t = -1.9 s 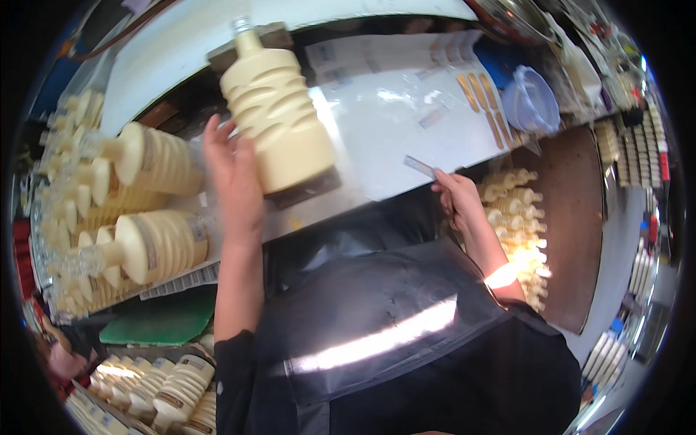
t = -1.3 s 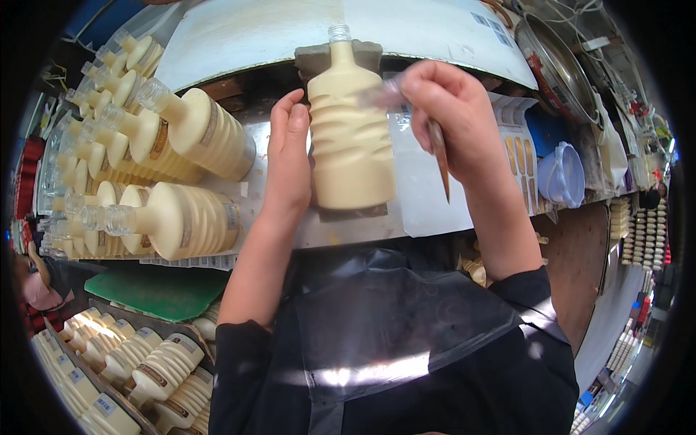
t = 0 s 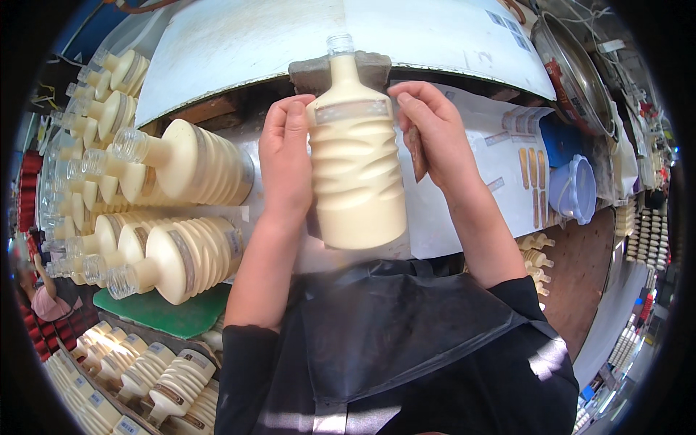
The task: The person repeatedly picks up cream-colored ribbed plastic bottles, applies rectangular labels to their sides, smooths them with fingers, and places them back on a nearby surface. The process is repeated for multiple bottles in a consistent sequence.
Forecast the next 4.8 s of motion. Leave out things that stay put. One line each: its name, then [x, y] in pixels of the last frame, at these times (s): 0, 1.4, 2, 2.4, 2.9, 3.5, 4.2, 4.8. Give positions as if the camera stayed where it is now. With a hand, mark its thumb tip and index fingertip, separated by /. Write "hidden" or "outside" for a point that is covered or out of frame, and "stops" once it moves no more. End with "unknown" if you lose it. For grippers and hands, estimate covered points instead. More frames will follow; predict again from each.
silver patterned strip label: [351, 110] [361, 109] [371, 109] [370, 111] [357, 115] [337, 122] [350, 116] [353, 117]
brown flat scraper: [416, 152] [431, 161] [421, 161] [417, 161] [428, 168] [414, 198] [414, 163] [415, 161]
left hand: [307, 103]/[312, 102] [355, 145]/[317, 111] [373, 153]/[317, 112] [375, 153]/[319, 113] [350, 154]/[307, 109] [327, 156]/[308, 107] [292, 112]/[312, 102] [313, 109]/[318, 105]
right hand: [395, 97]/[389, 94] [409, 93]/[386, 110] [402, 94]/[383, 119] [393, 96]/[379, 121] [402, 104]/[382, 126] [396, 130]/[373, 108] [390, 99]/[374, 98] [389, 102]/[378, 99]

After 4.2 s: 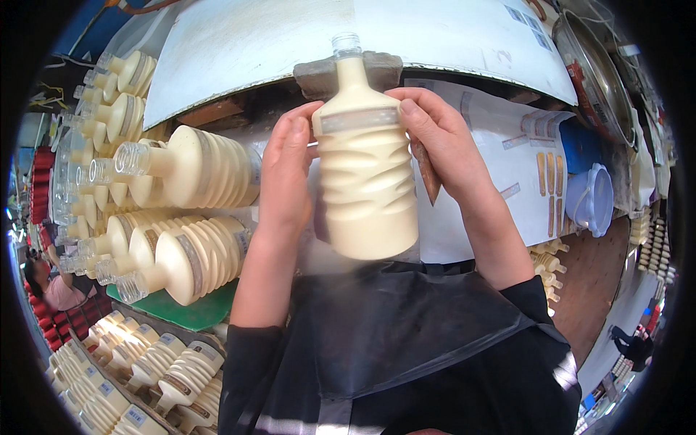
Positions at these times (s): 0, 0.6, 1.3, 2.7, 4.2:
brown flat scraper: [425, 171] [427, 168] [420, 174] [391, 120] [414, 77]
left hand: [297, 117]/[321, 104] [320, 112]/[326, 107] [322, 116]/[324, 106] [287, 106]/[339, 94] [327, 109]/[336, 93]
right hand: [402, 103]/[385, 99] [400, 106]/[390, 101] [395, 104]/[384, 101] [402, 115]/[402, 88] [421, 75]/[428, 47]

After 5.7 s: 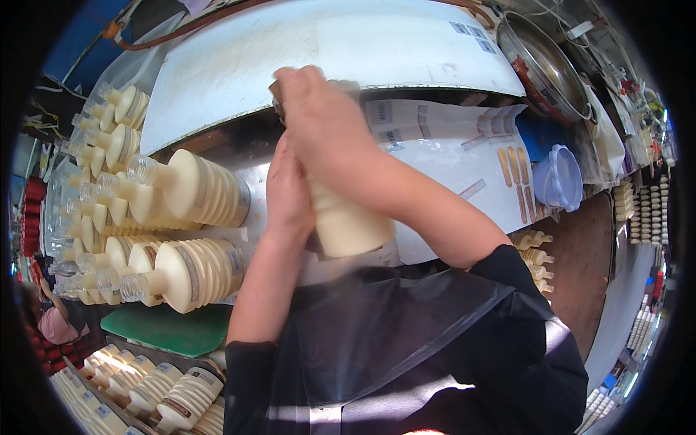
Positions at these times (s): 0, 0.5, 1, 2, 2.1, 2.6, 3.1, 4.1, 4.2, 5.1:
cream ribbed bottle: [344, 201] [342, 179] stops
brown flat scraper: [280, 98] [384, 106] [394, 143] [398, 279] [395, 280] [404, 254] [393, 252] [411, 254] [407, 255] [403, 260]
barcode label: [382, 111] hidden hidden [354, 236] [351, 237] [354, 227] stops
left hand: [293, 136]/[306, 117] [336, 188]/[297, 139] [333, 191]/[287, 150] [324, 227]/[296, 187] [329, 227]/[298, 187] [333, 216]/[305, 186] [337, 209]/[306, 187] [327, 220]/[302, 188] [337, 222]/[304, 188] [340, 211]/[305, 189]
right hand: [291, 111]/[286, 77] [391, 106]/[388, 83] [388, 120]/[388, 116] [368, 230]/[362, 200] [364, 230]/[360, 201] [377, 206]/[388, 182] [357, 209]/[383, 181] [371, 211]/[371, 192] [368, 210]/[372, 195] [359, 222]/[375, 201]

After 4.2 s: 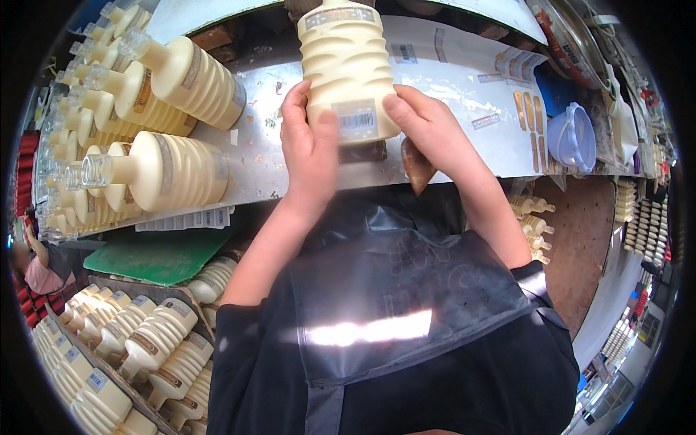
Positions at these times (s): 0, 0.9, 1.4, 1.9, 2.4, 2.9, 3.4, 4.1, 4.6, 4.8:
brown flat scraper: [416, 166] [411, 171] [409, 173] [416, 167] [420, 152] [373, 125] [387, 90] [387, 104] [387, 114] [399, 105]
left hand: [341, 112]/[307, 82] [346, 103]/[308, 84] [343, 113]/[307, 85] [342, 117]/[305, 82] [356, 127]/[307, 85] [329, 124]/[306, 84] [348, 107]/[306, 80] [316, 95]/[309, 85] [336, 101]/[307, 84] [341, 102]/[304, 83]
right hand: [378, 103]/[381, 100] [366, 118]/[384, 107] [361, 120]/[388, 100] [369, 107]/[385, 106] [397, 82]/[394, 95] [385, 139]/[370, 127] [395, 96]/[402, 66] [358, 173]/[359, 169] [388, 113]/[399, 93] [400, 102]/[411, 81]

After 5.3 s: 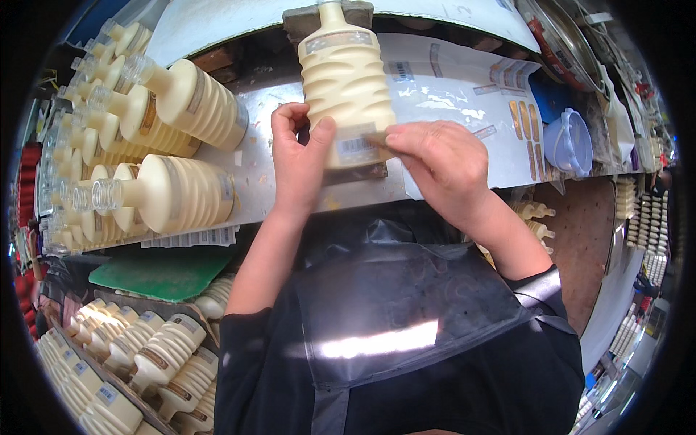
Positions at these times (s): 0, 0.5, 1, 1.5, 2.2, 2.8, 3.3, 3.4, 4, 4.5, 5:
cream ribbed bottle: [347, 91] [349, 87] [351, 96] [319, 101] [268, 26] [133, 12] [125, 20] [125, 16] outside stops
cream ribbed bottle: hidden hidden hidden hidden hidden hidden [481, 273] [479, 272] [473, 240] [530, 242] [390, 102]
silver patterned strip label: [338, 41] [339, 41] [343, 42] [300, 56] outside hidden hidden hidden hidden hidden hidden
brown flat scraper: [381, 141] [371, 152] [391, 117] [427, 120] [460, 124] [548, 229] hidden hidden hidden hidden [478, 146]
left hand: [331, 120]/[307, 108] [316, 109]/[309, 107] [305, 39]/[318, 36] [283, 27]/[292, 31] outside unknown
right hand: [401, 162]/[393, 156] [358, 192]/[343, 182] [394, 134]/[388, 117] [369, 204]/[352, 194] [465, 117]/[464, 99] [551, 195]/[537, 205] [490, 280]/[491, 287] [486, 271]/[490, 280] [483, 244]/[485, 248] [550, 255]/[553, 246] [445, 76]/[435, 57]

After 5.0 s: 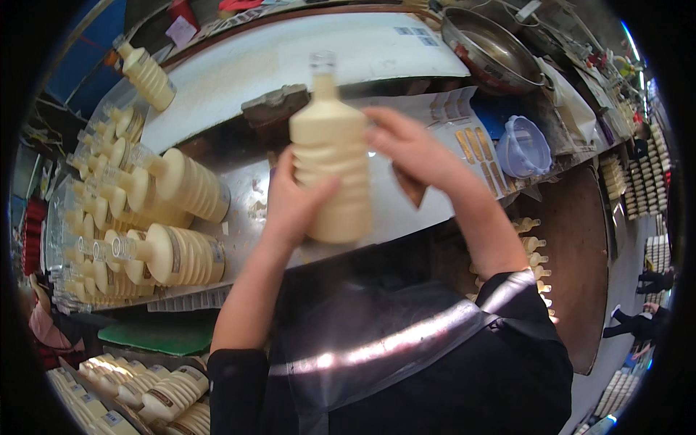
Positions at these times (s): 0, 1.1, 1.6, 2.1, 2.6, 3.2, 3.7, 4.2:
cream ribbed bottle: [331, 165] [294, 160] [285, 162] [292, 159] [288, 160] [283, 162] [286, 162] [295, 160]
brown flat scraper: [410, 183] [428, 213] [451, 214] [453, 247] [454, 252] [469, 246] [490, 229] [433, 193]
silver patterned strip label: [435, 167] [435, 167] [429, 174] [441, 188] [441, 194] [437, 195] [437, 195] hidden
gold strip label: [489, 179] [489, 179] [489, 179] [489, 179] [489, 179] [480, 189] [477, 200] [405, 161]
left hand: [336, 178]/[314, 146] [293, 180]/[253, 152] [276, 177]/[249, 157] [291, 174]/[258, 154] [281, 176]/[256, 153] [273, 173]/[251, 154] [273, 173]/[253, 154] [285, 169]/[260, 150]
right hand: [363, 134]/[362, 117] [415, 181]/[414, 172] [451, 181]/[446, 165] [459, 217]/[457, 195] [463, 220]/[463, 199] [481, 212]/[478, 192] [494, 202]/[493, 212] [417, 151]/[417, 156]

